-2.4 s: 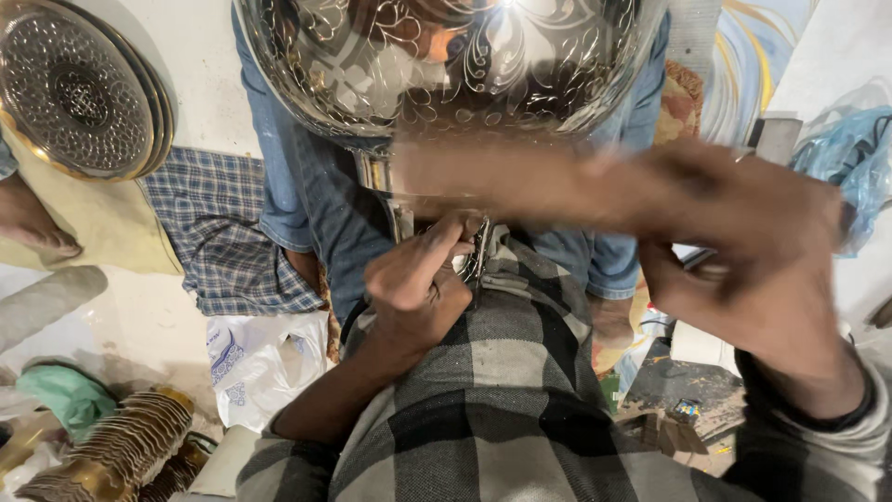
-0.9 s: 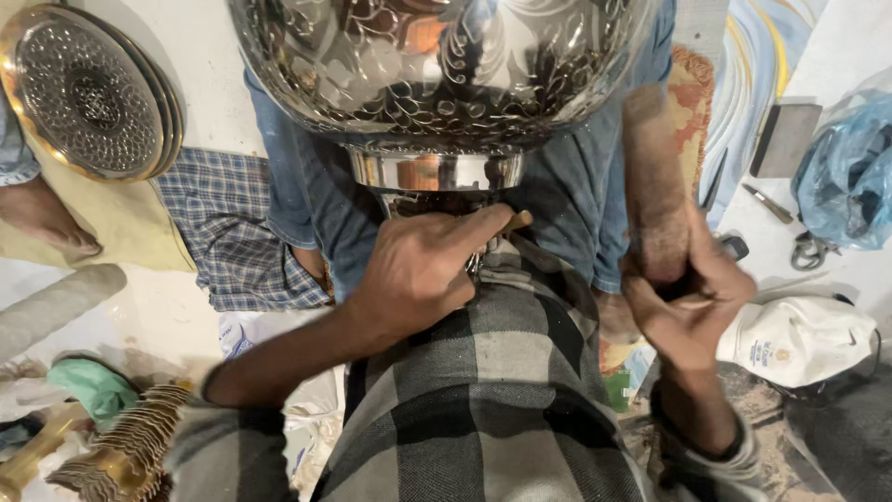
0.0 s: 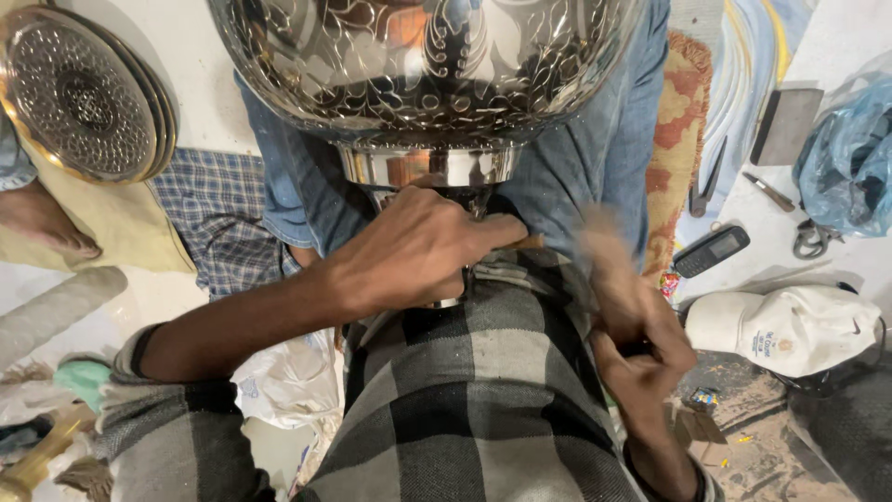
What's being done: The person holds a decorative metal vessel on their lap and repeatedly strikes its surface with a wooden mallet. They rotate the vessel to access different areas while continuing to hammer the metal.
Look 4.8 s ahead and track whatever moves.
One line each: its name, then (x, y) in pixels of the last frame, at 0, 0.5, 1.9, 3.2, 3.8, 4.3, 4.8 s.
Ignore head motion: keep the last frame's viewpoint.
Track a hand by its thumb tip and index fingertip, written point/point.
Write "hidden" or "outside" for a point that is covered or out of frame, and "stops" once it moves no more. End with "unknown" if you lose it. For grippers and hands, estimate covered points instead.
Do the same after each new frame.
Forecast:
engraved shiny metal vase: (425, 91) (429, 93) (430, 90) (414, 86) (414, 76) (431, 80) (423, 85)
wooden stick mallet: (616, 286) (598, 285) (617, 283) (484, 174) (436, 179) (516, 214) (511, 197)
small metal engraving chisel: (521, 244) (509, 224) (512, 237) (410, 230) (415, 231) (420, 239) (424, 246)
left hand: (437, 249)/(518, 219) (433, 229)/(508, 207) (428, 235)/(513, 215) (404, 231)/(402, 209) (406, 242)/(402, 223) (418, 258)/(423, 245) (414, 251)/(409, 231)
right hand: (608, 330)/(642, 300) (580, 324)/(620, 280) (595, 322)/(634, 284) (568, 238)/(534, 176) (543, 222)/(463, 137) (621, 247)/(538, 210) (601, 265)/(559, 183)

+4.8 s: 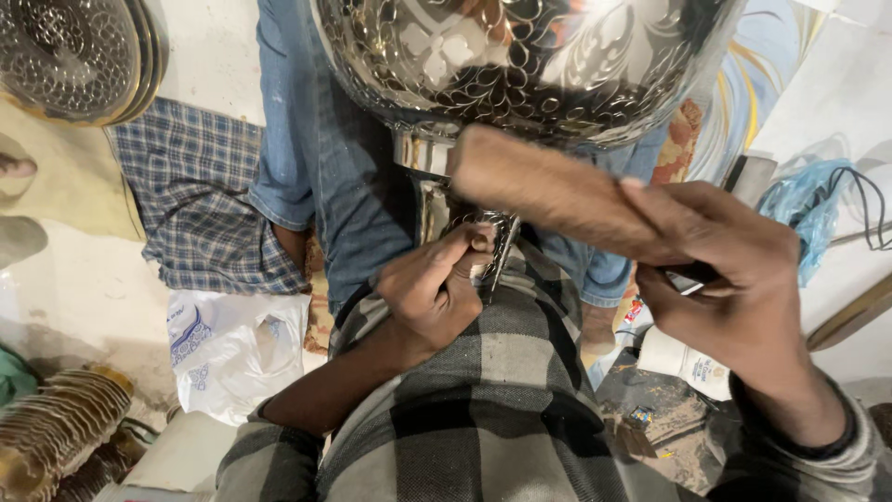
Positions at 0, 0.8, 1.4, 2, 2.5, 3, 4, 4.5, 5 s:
engraved shiny metal vase: (516, 86) (521, 89) (514, 83) (515, 83) (510, 80) (517, 68) stops
wooden stick mallet: (585, 206) (601, 228) (601, 208) (615, 182) (606, 218) (679, 242) (639, 322) (654, 328) (682, 337)
small metal engraving chisel: (481, 243) (499, 233) (513, 227) (470, 213) (517, 234) (518, 234) (526, 259) (522, 256) (517, 253)
left hand: (465, 246)/(472, 225) (465, 262)/(475, 221) (469, 257)/(497, 213) (468, 228)/(478, 202) (460, 253)/(511, 213) (472, 244)/(517, 219) (473, 253)/(537, 244) (450, 241)/(521, 241) (454, 237)/(521, 230)
right hand: (661, 280)/(647, 200) (641, 262)/(621, 222) (666, 270)/(651, 208) (621, 250)/(651, 165) (612, 282)/(645, 224) (675, 304)/(729, 224) (598, 334)/(644, 309) (620, 329)/(640, 322) (637, 322)/(660, 319)

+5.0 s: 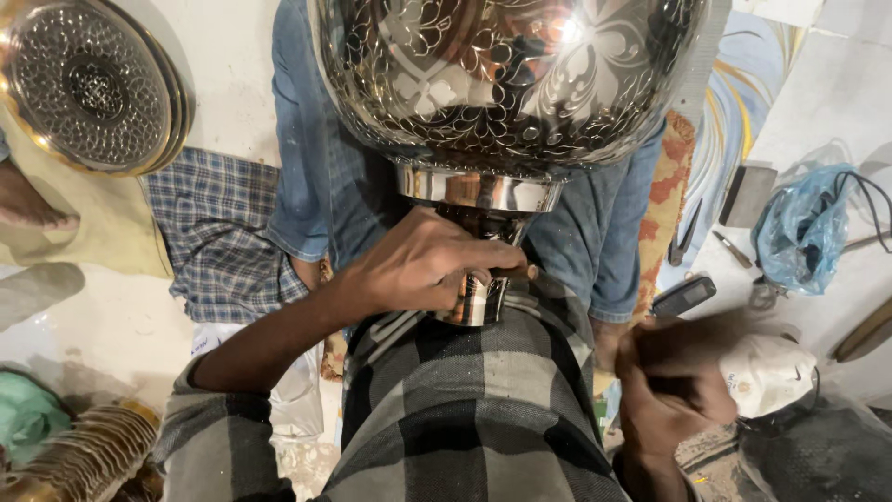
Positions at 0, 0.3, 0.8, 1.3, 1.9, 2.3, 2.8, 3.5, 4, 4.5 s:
engraved shiny metal vase: (502, 100) (504, 106) (497, 115) (510, 117) (498, 116) (505, 118) (510, 116) (512, 117) (505, 113) (505, 104)
wooden stick mallet: (683, 346) (626, 301) (594, 300) (619, 332) (606, 317) (617, 265) (653, 242) (615, 264) (652, 228) (622, 190)
small metal engraving chisel: (516, 272) (511, 232) (567, 259) (581, 279) (566, 263) (545, 234) (556, 230) (562, 238) (490, 231) (489, 226)
left hand: (456, 260)/(518, 250) (486, 247)/(520, 220) (504, 244)/(553, 237) (522, 256)/(579, 257) (495, 245)/(551, 242) (479, 254)/(538, 214) (493, 268)/(548, 210) (503, 264)/(559, 227) (468, 236)/(493, 211) (457, 242)/(481, 204)
right hand: (638, 333)/(659, 330) (608, 334)/(652, 294) (577, 335)/(616, 294) (587, 350)/(622, 322) (604, 359)/(631, 322) (614, 319)/(652, 271) (680, 314)/(700, 268) (648, 327)/(656, 267) (622, 284)/(671, 230) (652, 262)/(674, 192)

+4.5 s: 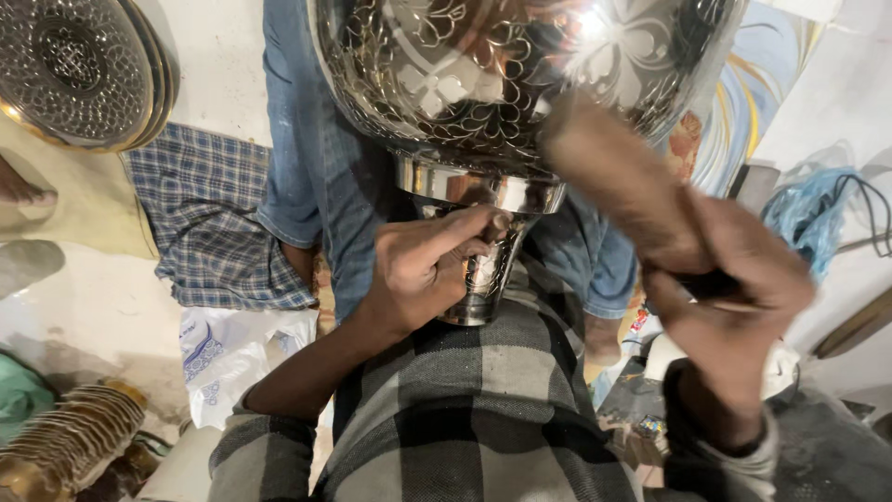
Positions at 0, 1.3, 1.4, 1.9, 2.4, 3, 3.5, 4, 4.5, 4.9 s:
engraved shiny metal vase: (516, 100) (525, 77) (525, 85) (524, 87) (516, 91) (504, 100) (514, 51) (514, 51) (514, 51) (505, 56)
wooden stick mallet: (634, 198) (514, 177) (546, 204) (549, 221) (638, 155) (682, 240) (733, 267) (682, 273) (624, 406) (720, 310)
small metal engraving chisel: (493, 227) (447, 235) (451, 235) (470, 234) (490, 234) (566, 245) (501, 231) (261, 173) (376, 243) (447, 214)
left hand: (459, 242)/(486, 205) (436, 237)/(433, 220) (444, 238)/(448, 228) (434, 242)/(446, 228) (486, 251)/(498, 230) (509, 269)/(566, 225) (498, 227)/(506, 216) (272, 145)/(245, 128) (384, 245)/(377, 216) (460, 220)/(469, 177)
right hand: (659, 272)/(691, 206) (620, 231)/(554, 168) (644, 238)/(554, 175) (628, 272)/(563, 199) (627, 241)/(675, 154) (632, 289)/(691, 242) (643, 296)/(691, 282) (584, 306)/(611, 284) (563, 399)/(531, 356) (599, 313)/(626, 276)

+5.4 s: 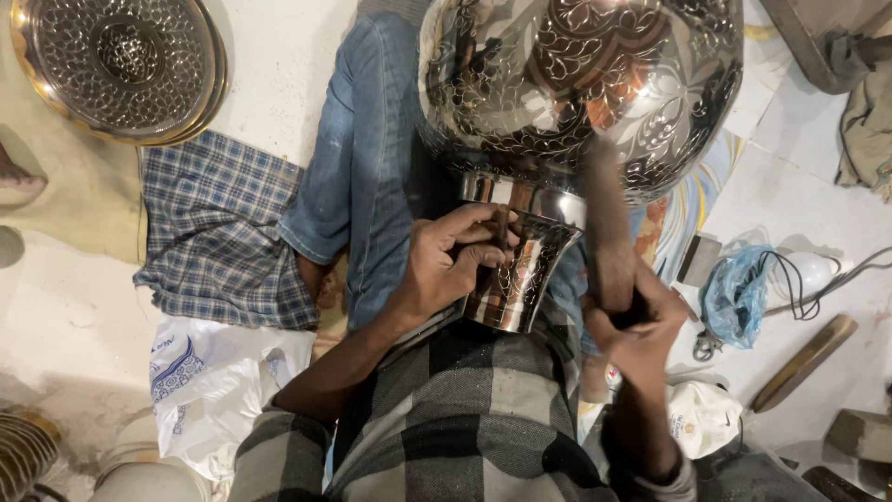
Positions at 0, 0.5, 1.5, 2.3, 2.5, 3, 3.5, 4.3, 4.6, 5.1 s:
wooden stick mallet: (609, 237) (610, 192) (632, 228) (588, 187) (565, 174) (560, 167) (590, 206) (623, 265) (617, 274) (569, 181)
small metal engraving chisel: (502, 234) (510, 232) (512, 244) (488, 240) (481, 241) (488, 235) (500, 241) (517, 260) (502, 258) (480, 250)
left hand: (487, 244)/(508, 216) (487, 241)/(515, 215) (482, 249)/(526, 230) (472, 252)/(490, 233) (472, 254)/(483, 229) (481, 239)/(489, 219) (485, 244)/(498, 223) (495, 264)/(533, 248) (484, 260)/(525, 249) (468, 260)/(484, 241)
right hand: (591, 299)/(605, 258) (649, 278)/(635, 191) (663, 310)/(645, 252) (663, 229)/(597, 168) (638, 214)/(573, 153) (654, 214)/(588, 137) (671, 248)/(628, 202) (666, 319)/(655, 240) (689, 327)/(675, 261) (679, 235)/(618, 212)

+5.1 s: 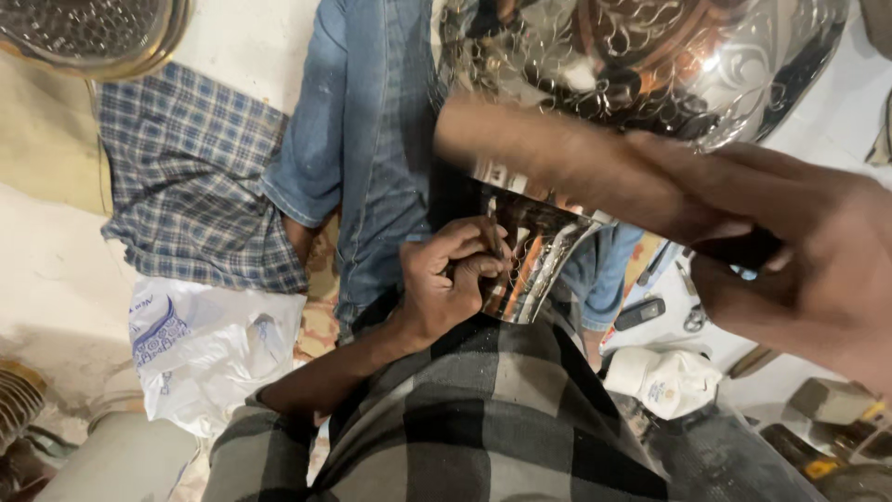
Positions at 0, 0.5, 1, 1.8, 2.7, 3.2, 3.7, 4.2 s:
engraved shiny metal vase: (620, 91) (620, 94) (623, 99) (623, 107) (606, 131) (606, 144) (606, 155) (616, 160)
wooden stick mallet: (606, 174) (597, 172) (614, 223) (650, 286) (631, 277) (648, 279) (641, 326) (622, 315)
small metal engraving chisel: (492, 240) (496, 242) (512, 249) (535, 265) (615, 238) (630, 262) (621, 278) (618, 289)
left hand: (477, 250)/(498, 230) (496, 249)/(500, 231) (495, 256)/(521, 240) (507, 266)/(557, 253) (562, 219)/(612, 225) (596, 225)/(632, 248) (605, 242)/(635, 272) (597, 254)/(648, 293)
right hand: (728, 253)/(662, 220) (699, 253)/(642, 150) (709, 274)/(670, 227) (702, 352)/(708, 290) (583, 327)/(642, 282) (593, 322)/(652, 291) (602, 325)/(623, 333) (598, 334)/(641, 330)

